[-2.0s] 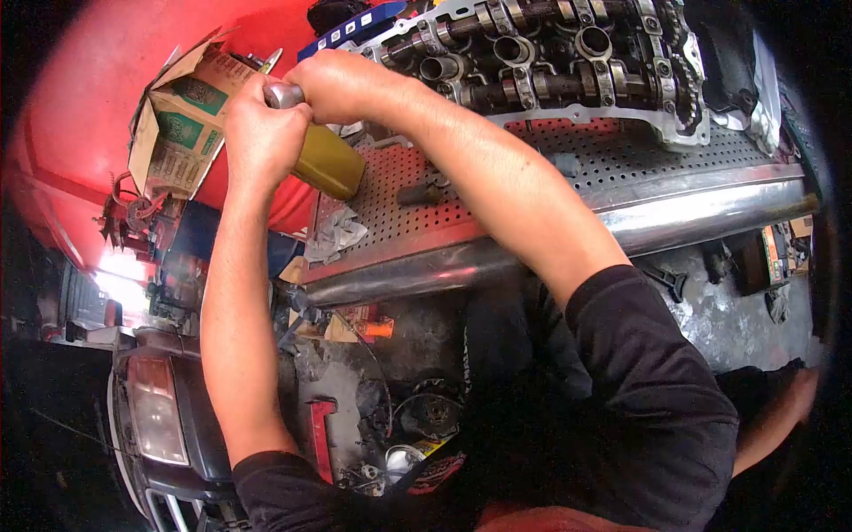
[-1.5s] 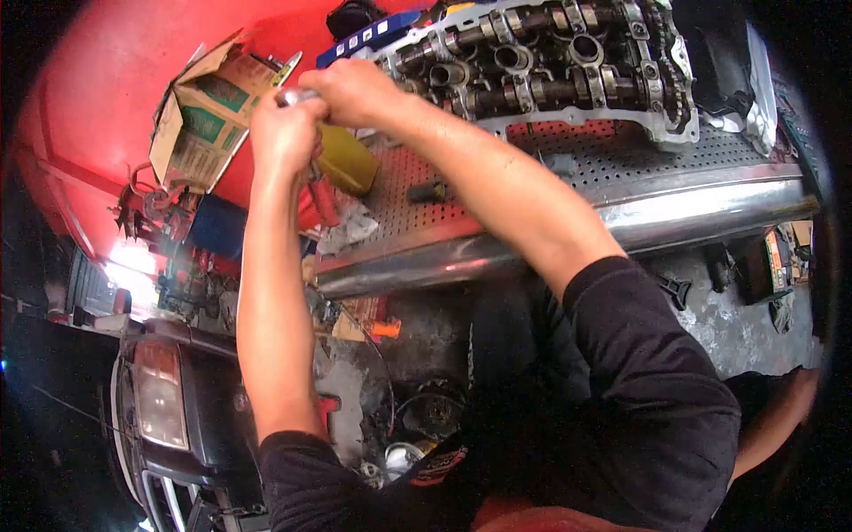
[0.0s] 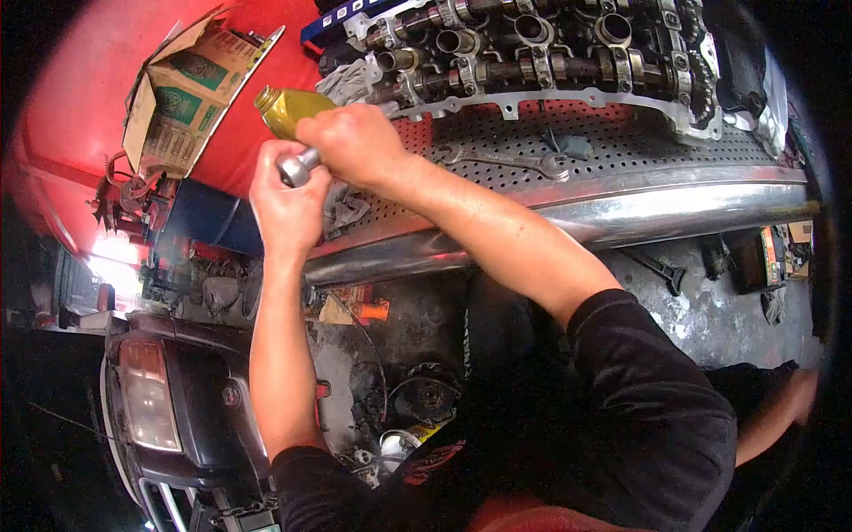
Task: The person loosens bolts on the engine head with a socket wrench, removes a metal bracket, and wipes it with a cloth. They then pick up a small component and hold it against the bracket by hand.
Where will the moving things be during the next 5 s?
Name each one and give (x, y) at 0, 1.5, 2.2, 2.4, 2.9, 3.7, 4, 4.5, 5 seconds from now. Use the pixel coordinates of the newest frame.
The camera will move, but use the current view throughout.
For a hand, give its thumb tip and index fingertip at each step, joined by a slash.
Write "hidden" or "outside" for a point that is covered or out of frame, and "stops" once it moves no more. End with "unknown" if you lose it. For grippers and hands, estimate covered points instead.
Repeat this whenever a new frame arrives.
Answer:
red-handled socket wrench with extension: (298, 168) (334, 158) (316, 124) (332, 120) (316, 210) (337, 229) (342, 230) (365, 219) (367, 217)
left hand: (319, 165)/(302, 152) (329, 156)/(328, 133) (338, 126)/(321, 105) (340, 126)/(333, 100) (294, 166)/(295, 173) (320, 193)/(320, 199) (326, 188)/(329, 194) (350, 183)/(331, 177) (356, 182)/(343, 175)
right hand: (316, 149)/(319, 141) (330, 135)/(337, 124) (328, 109)/(329, 101) (347, 102)/(345, 91) outside (693, 9)/(712, 21) outside/(712, 6) outside (689, 23)/outside

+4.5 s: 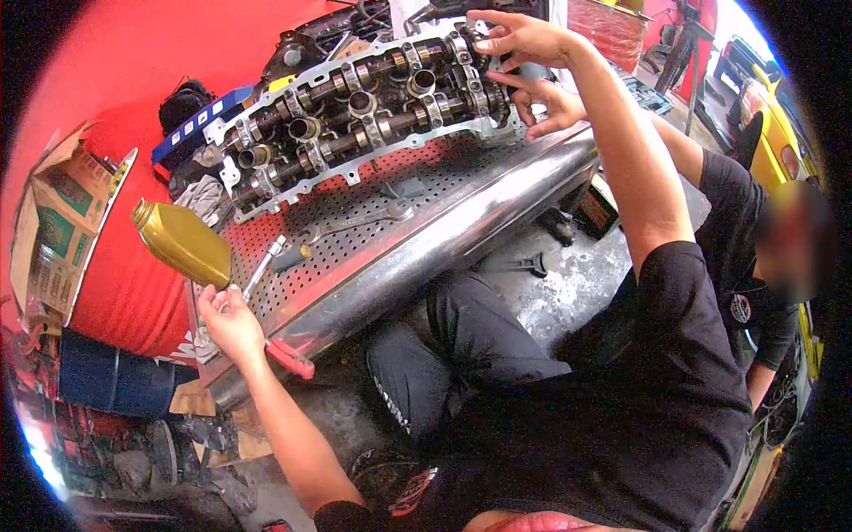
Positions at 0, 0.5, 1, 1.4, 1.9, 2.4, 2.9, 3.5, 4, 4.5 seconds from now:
red-handled socket wrench with extension: (253, 319) (256, 313) (258, 316) (253, 314) (257, 315) (259, 314) (260, 312) (258, 318) (252, 326) (245, 334)
right hand: (476, 35)/(474, 23) (478, 53)/(474, 18) (472, 27)/(475, 25) (470, 33)/(467, 32) (462, 25)/(472, 36) (461, 13)/(479, 42) (490, 31)/(505, 26) (523, 96)/(532, 73) (498, 101)/(505, 100) (503, 102)/(506, 76)

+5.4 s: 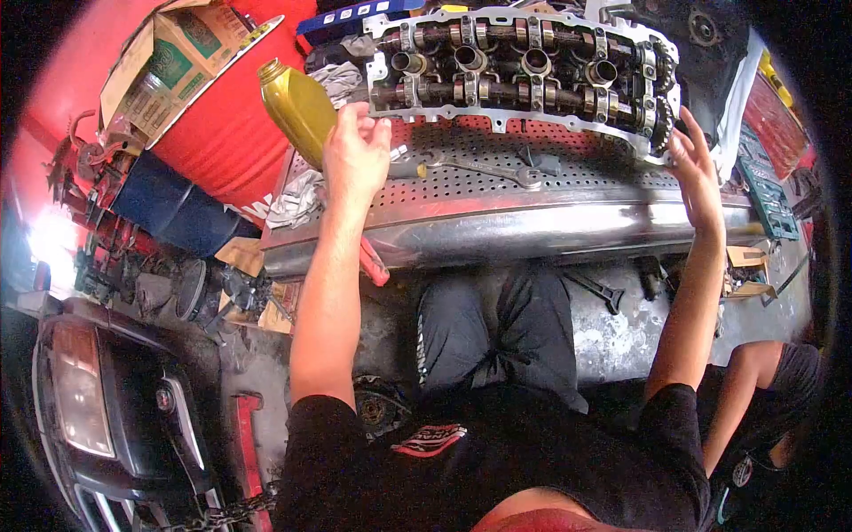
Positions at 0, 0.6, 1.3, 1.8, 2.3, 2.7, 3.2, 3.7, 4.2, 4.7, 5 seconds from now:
left hand: (385, 123)/(366, 109) (394, 122)/(375, 109) (513, 163)/(512, 126) (478, 182)/(474, 147) (382, 39)/(370, 32) (411, 45)/(393, 49) (405, 38)/(387, 43) (412, 25)/(395, 31) outside/(355, 9) (391, 11)/(373, 16) (407, 19)/(389, 25)
right hand: (673, 135)/(678, 110) (670, 131)/(676, 109) (669, 70)/(668, 38) (669, 47)/(661, 44) (677, 35)/(667, 51) (665, 63)/(672, 47) (552, 31)/outside (674, 71)/(675, 46) (668, 45)/(678, 32) (677, 45)/(673, 33) (664, 63)/(666, 41)

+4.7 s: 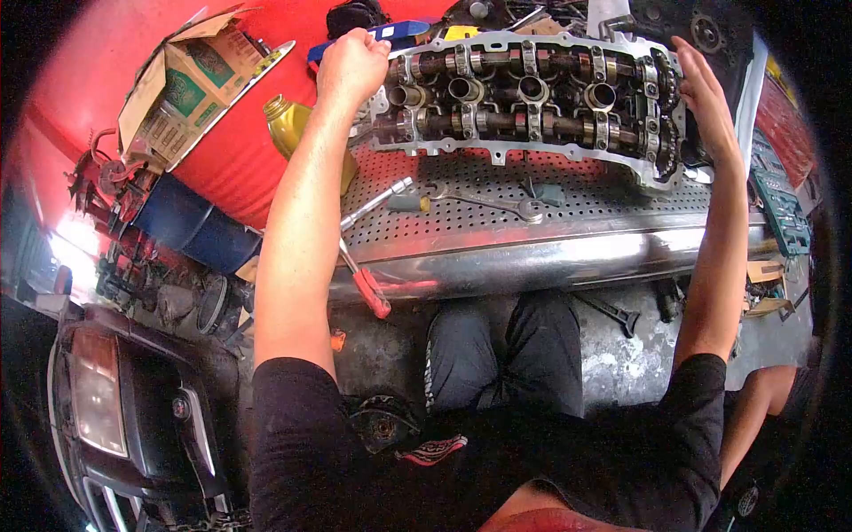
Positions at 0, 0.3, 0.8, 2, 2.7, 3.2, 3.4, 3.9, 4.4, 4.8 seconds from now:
left hand: (386, 44)/(369, 50) (403, 51)/(388, 57) (400, 48)/(389, 61) (406, 50)/(387, 53) (404, 47)/(391, 59) (397, 50)/(384, 53) (411, 58)/(394, 57) (395, 71)/(380, 83) (401, 254)/(399, 247) (381, 261)/(379, 254)
right hand: (677, 56)/(674, 42) (665, 79)/(668, 53) (667, 77)/(668, 55) (677, 158)/(697, 149) (409, 145)/(414, 142) (408, 148)/(410, 140) (410, 156)/(408, 149) (416, 161)/(414, 152) (672, 133)/(691, 129) (673, 148)/(692, 127)

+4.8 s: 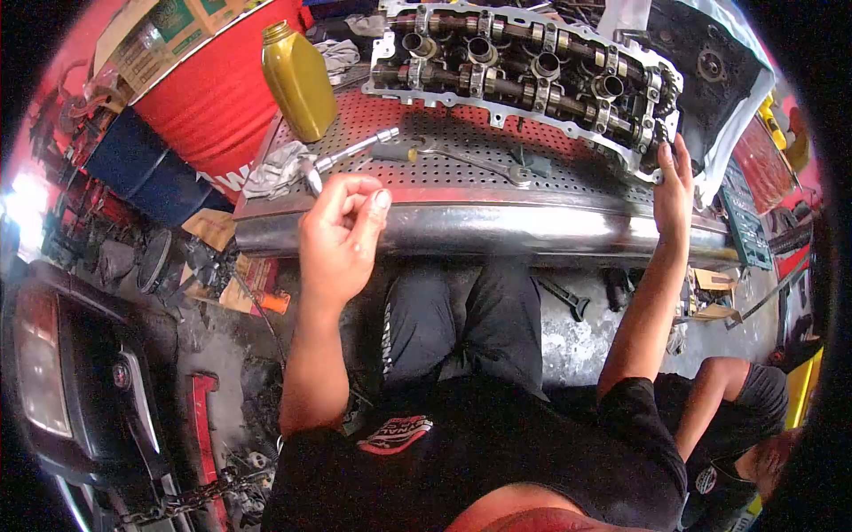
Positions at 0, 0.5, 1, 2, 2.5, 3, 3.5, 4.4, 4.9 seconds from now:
left hand: (381, 196)/(378, 189) (416, 170)/(411, 167) (404, 97)/(395, 104) (424, 64)/(405, 68) (422, 55)/(398, 56) (426, 55)/(402, 60) (419, 63)/(394, 58) (421, 68)/(395, 60) (423, 59)/(398, 61)
right hand: (662, 148)/(679, 135) (652, 163)/(676, 138) (663, 152)/(672, 139) (661, 154)/(669, 142) (661, 150)/(666, 144) (661, 151)/(667, 144) (617, 153)/(639, 147) (598, 136)/(605, 126) (599, 140)/(607, 126)

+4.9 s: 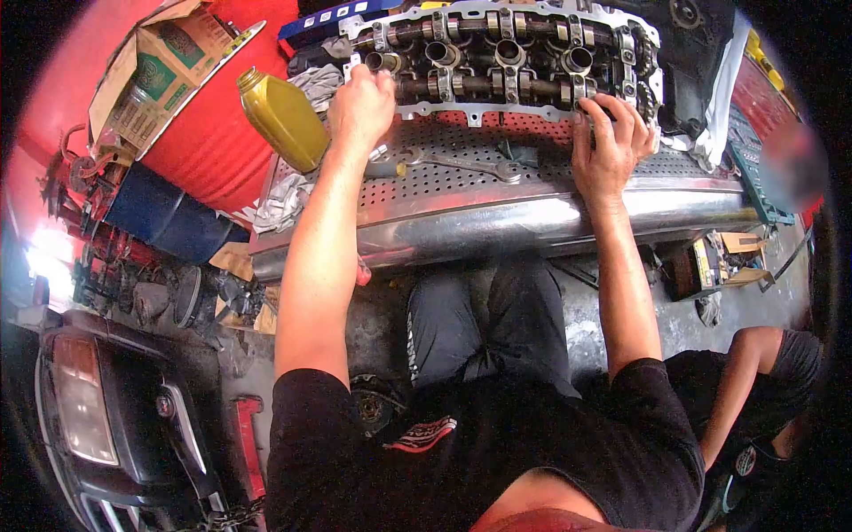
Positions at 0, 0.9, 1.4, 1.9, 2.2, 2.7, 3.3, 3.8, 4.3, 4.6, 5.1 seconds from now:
left hand: (388, 75)/(367, 81) (383, 77)/(369, 85) (383, 69)/(368, 83) (391, 80)/(368, 84) (385, 75)/(367, 87) (388, 70)/(370, 84) (388, 76)/(368, 90) (386, 71)/(366, 87) (392, 100)/(371, 109) (394, 99)/(372, 107) (398, 93)/(374, 103)
right hand: (579, 118)/(583, 102) (651, 86)/(657, 83) (650, 91)/(658, 88) (653, 100)/(663, 96) (627, 137)/(648, 127) (627, 136)/(647, 127) (630, 137)/(648, 128) stops

